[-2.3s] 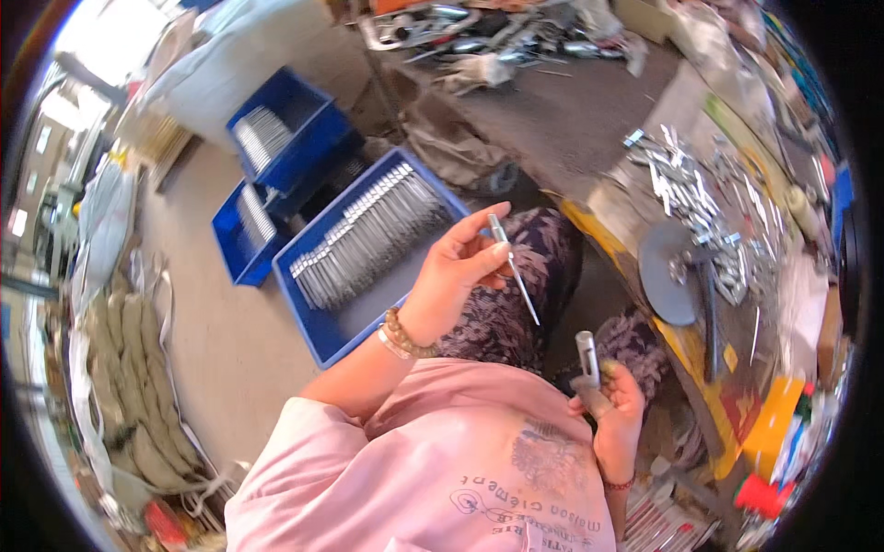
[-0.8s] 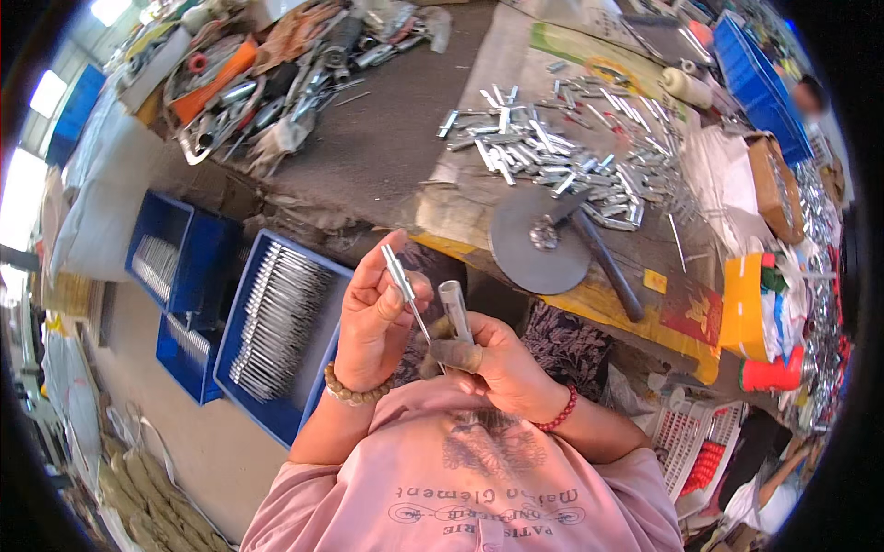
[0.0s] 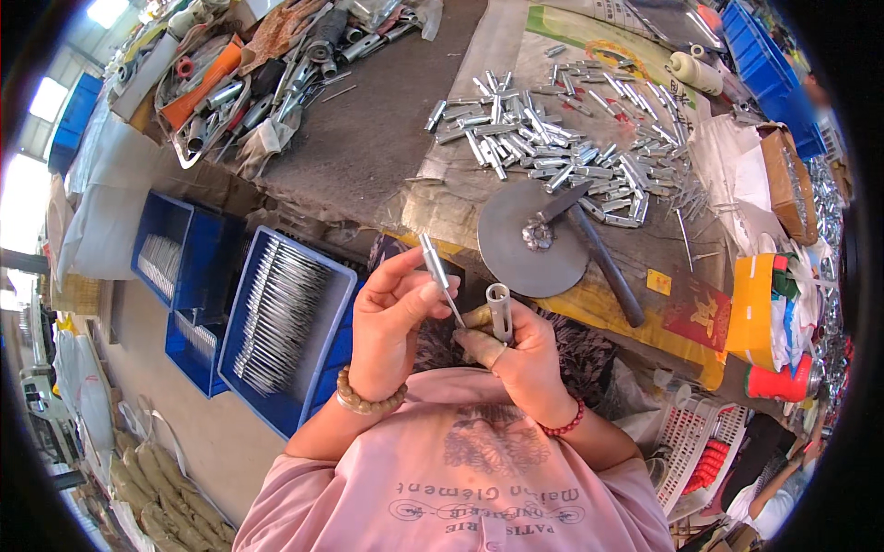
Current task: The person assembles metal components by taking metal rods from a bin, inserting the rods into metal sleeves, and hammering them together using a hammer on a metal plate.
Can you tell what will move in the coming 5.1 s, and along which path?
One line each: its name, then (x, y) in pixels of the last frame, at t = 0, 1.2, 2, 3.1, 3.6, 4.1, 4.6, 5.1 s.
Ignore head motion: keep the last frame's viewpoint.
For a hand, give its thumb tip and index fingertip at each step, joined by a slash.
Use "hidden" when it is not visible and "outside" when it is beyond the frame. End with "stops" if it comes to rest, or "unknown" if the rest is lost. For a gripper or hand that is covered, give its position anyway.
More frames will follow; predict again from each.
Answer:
metal socket tool with thin shaft: (500, 313) (473, 316) (445, 330) (720, 302) (724, 309) (728, 315) stops
assembled metal rod with sleeve: (441, 279) (261, 361) hidden hidden hidden hidden hidden hidden
short silver metal sleeve: hidden hidden hidden hidden hidden (479, 156) (500, 254) (497, 257)
thin metal rod: hidden hidden hidden hidden hidden (588, 262) (542, 267) (528, 265)
left hand: (424, 285)/(420, 246) (261, 342)/(257, 341) (228, 315)/(227, 307) (412, 255)/(422, 236) (417, 218)/(425, 197) (483, 170)/(479, 137) (480, 255)/(511, 236) (492, 267)/(495, 248)
right hand: (461, 341)/(463, 326) (480, 315)/(467, 307) (456, 349)/(444, 313) (706, 321)/(722, 304) (704, 261)/(705, 261) (602, 281)/(607, 270) (565, 284)/(564, 280) (557, 279)/(553, 273)

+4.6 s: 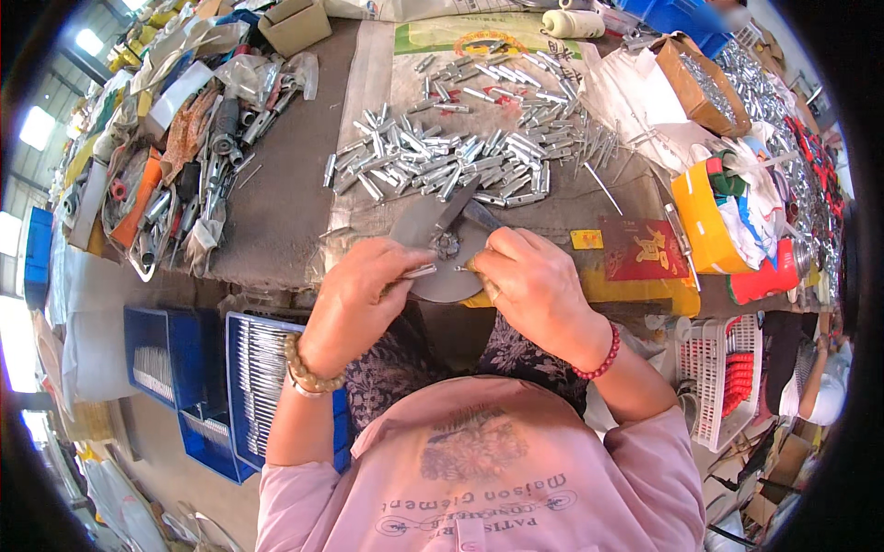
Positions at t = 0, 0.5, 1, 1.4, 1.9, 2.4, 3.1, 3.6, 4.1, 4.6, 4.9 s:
dark-handled hammer: (482, 217) (482, 217) (482, 217) (482, 217) (482, 217) (482, 217) (482, 217) (482, 217) (502, 235) (465, 277) (476, 237)
thin metal rod: (463, 269) (448, 272) (445, 267) (439, 273) (468, 271) (468, 271) (447, 271) (460, 269) (473, 267) (486, 261) (469, 266)
left hand: (403, 279)/(422, 253) (419, 286)/(415, 268) (411, 280)/(412, 264) (413, 285)/(412, 273) (412, 285)/(408, 274) (409, 285)/(409, 273) (421, 282)/(415, 273) stops
right hand: (491, 277)/(487, 274) (480, 275)/(474, 271) (475, 271)/(469, 268) (466, 278)/(458, 272) (579, 182)/(579, 174) (571, 171)/(571, 169) (458, 264)/(459, 255) (453, 270)/(452, 261) (526, 260)/(514, 224) (513, 308)/(466, 279) (508, 260)/(489, 233)

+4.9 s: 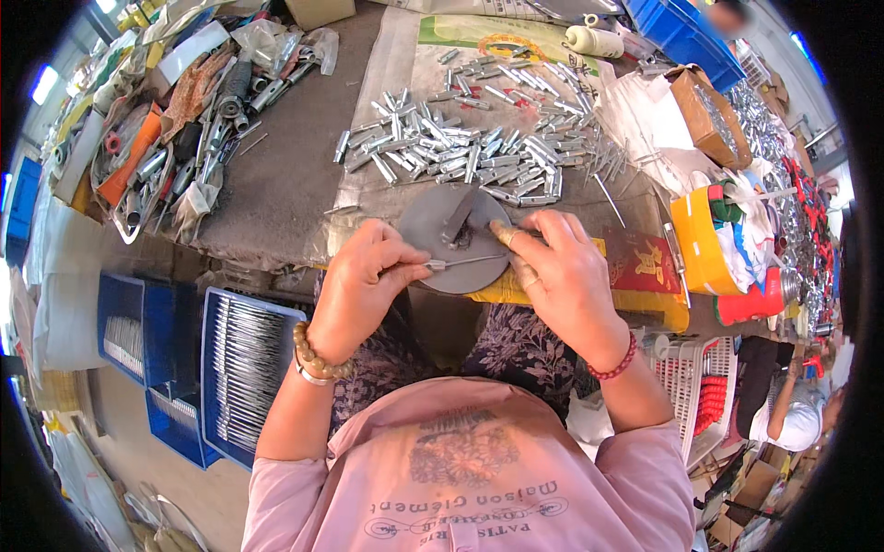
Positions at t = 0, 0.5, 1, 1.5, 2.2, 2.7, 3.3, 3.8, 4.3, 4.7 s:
dark-handled hammer: (490, 229) (514, 230) stops
short silver metal sleeve: (432, 265) (430, 266) (416, 279) (232, 401) hidden hidden hidden hidden hidden hidden
thin metal rod: (477, 259) (454, 309) (436, 325) (255, 412) hidden hidden hidden hidden hidden hidden
short silver metal sleeve: hidden hidden hidden hidden hidden hidden (341, 213) (400, 229) (430, 263) (422, 264)
thin metal rod: (609, 200) (609, 200) (609, 200) (609, 200) (609, 200) (609, 200) (608, 197) (572, 202) (463, 262) (464, 264)
left hand: (422, 273)/(419, 259) (412, 285)/(404, 249) (422, 308)/(399, 263) (242, 402)/(227, 398) (211, 385)/(206, 385) (354, 177)/(349, 155) (322, 221)/(328, 203) (388, 242)/(402, 221) (420, 272)/(419, 255) (418, 272)/(420, 255)
right hand: (519, 256)/(504, 226) (463, 343)/(464, 328) (447, 358)/(438, 341) (431, 345)/(415, 328) (428, 356)/(410, 343) (442, 363)/(431, 338) (607, 215)/(612, 203) (585, 226)/(591, 214) (496, 278)/(499, 275) (495, 278)/(498, 278)

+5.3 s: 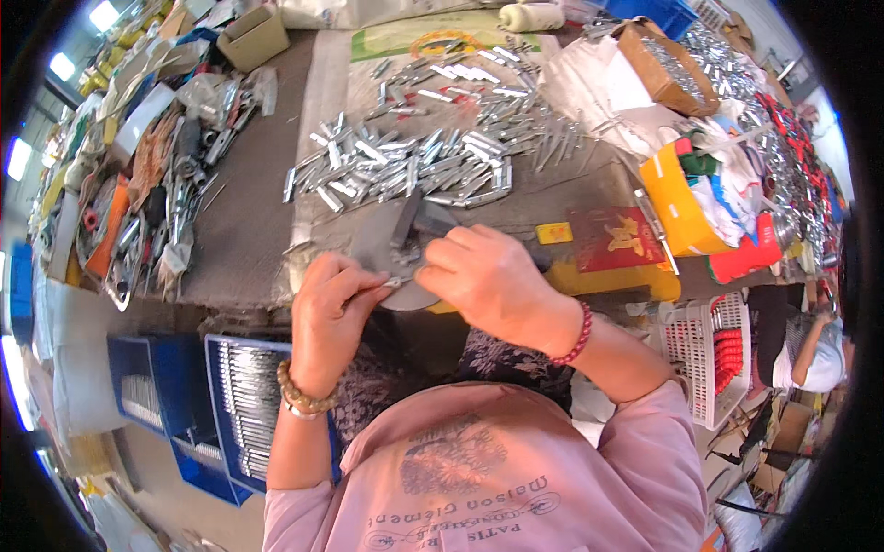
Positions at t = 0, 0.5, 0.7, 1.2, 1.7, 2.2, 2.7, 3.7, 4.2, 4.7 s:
dark-handled hammer: (439, 226) (439, 226) (439, 226) (439, 226) (439, 226) (439, 226) (439, 226) (459, 256) (437, 247) (465, 235)
thin metal rod: (409, 280) (433, 273) (432, 273) (434, 272) (433, 272) (428, 274) (422, 272) (433, 271) (431, 271) (419, 318)
right hand: (441, 289)/(442, 286) (549, 157)/(539, 149) (545, 152)/(532, 144) (554, 165)/(545, 155) (533, 167)/(536, 162) (447, 241)/(432, 230) (415, 270)/(376, 229) (486, 277)/(456, 241) (474, 278)/(440, 250) (446, 340)/(446, 325)

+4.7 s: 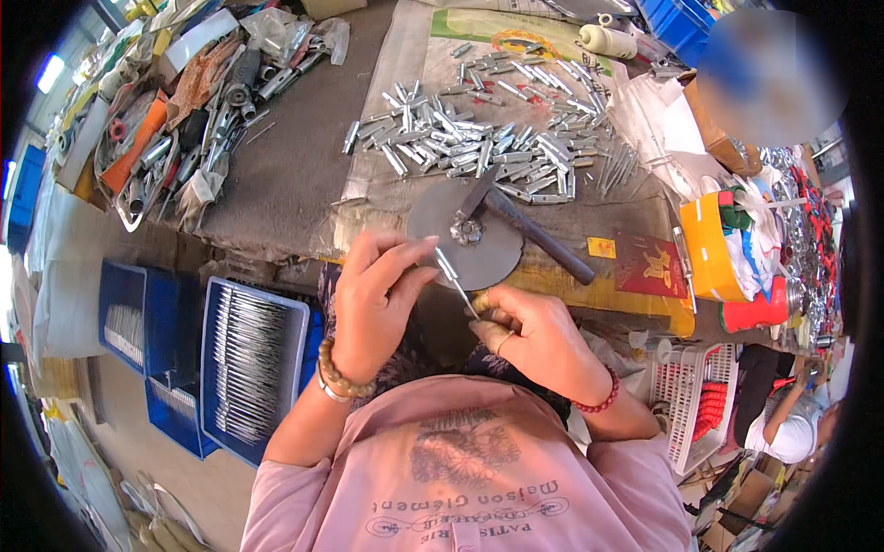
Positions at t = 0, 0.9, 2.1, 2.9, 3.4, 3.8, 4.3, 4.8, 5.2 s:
short silver metal sleeve: (445, 264) (285, 307) hidden hidden hidden hidden hidden hidden hidden
thin metal rod: (466, 299) (315, 342) hidden hidden hidden hidden hidden hidden hidden
short silver metal sleeve: hidden hidden hidden (390, 161) (437, 251) stops
thin metal rod: hidden hidden hidden hidden hidden (601, 212) (465, 257) (457, 256) (449, 258)
left hand: (425, 273)/(429, 246) (294, 325)/(272, 307) (185, 336)/(188, 334) (384, 180)/(391, 169) (421, 257)/(426, 247) (421, 263)/(422, 250) stops
right hand: (482, 328)/(485, 312) (439, 355)/(424, 313) (442, 354)/(420, 329) (485, 359)/(474, 331) (615, 193)/(614, 190) (611, 223)/(613, 216) (495, 271)/(496, 267) (488, 272)/(489, 265) (477, 275)/(477, 268)

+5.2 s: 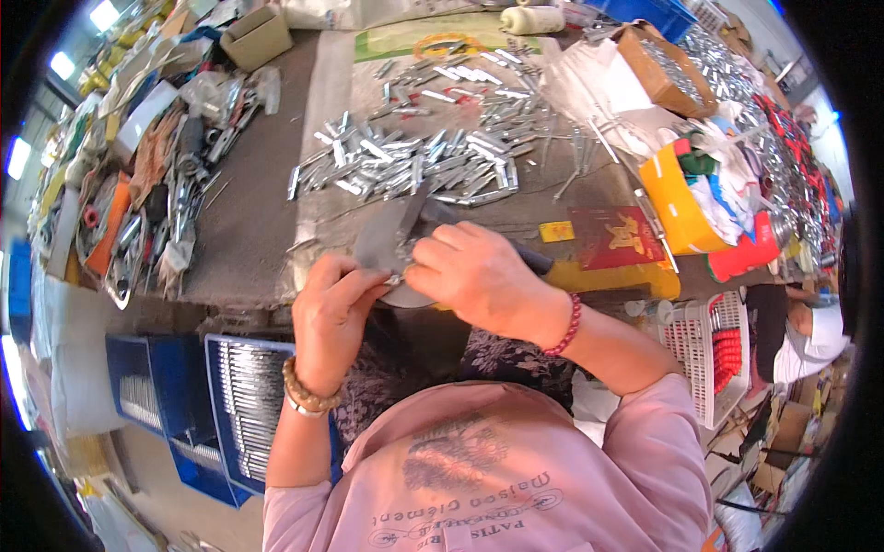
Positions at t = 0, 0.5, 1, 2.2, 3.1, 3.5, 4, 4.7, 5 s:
dark-handled hammer: (445, 214) (445, 214) (445, 214) (463, 249) (465, 240) stops
short silver metal sleeve: (391, 280) (389, 281) (394, 280) (398, 277) (399, 280) (398, 286) (347, 305) (249, 450) (248, 447)
thin metal rod: (403, 279) (431, 274) (437, 272) (441, 271) (431, 285) (426, 322) (380, 356) (275, 457) (273, 457)
left hand: (381, 290)/(381, 274) (380, 289)/(377, 276) (377, 290)/(378, 271) (384, 289)/(383, 270) (385, 293)/(387, 272) (387, 310)/(362, 267) (353, 331)/(318, 295) (254, 451)/(242, 451) (248, 447)/(241, 450)
right hand: (433, 289)/(431, 282) (545, 163)/(545, 159) (494, 202)/(491, 195) (486, 268)/(460, 233) (461, 298)/(458, 284) (444, 351)/(439, 337) (426, 372)/(406, 336) (416, 364)/(394, 334) (421, 363)/(399, 336)

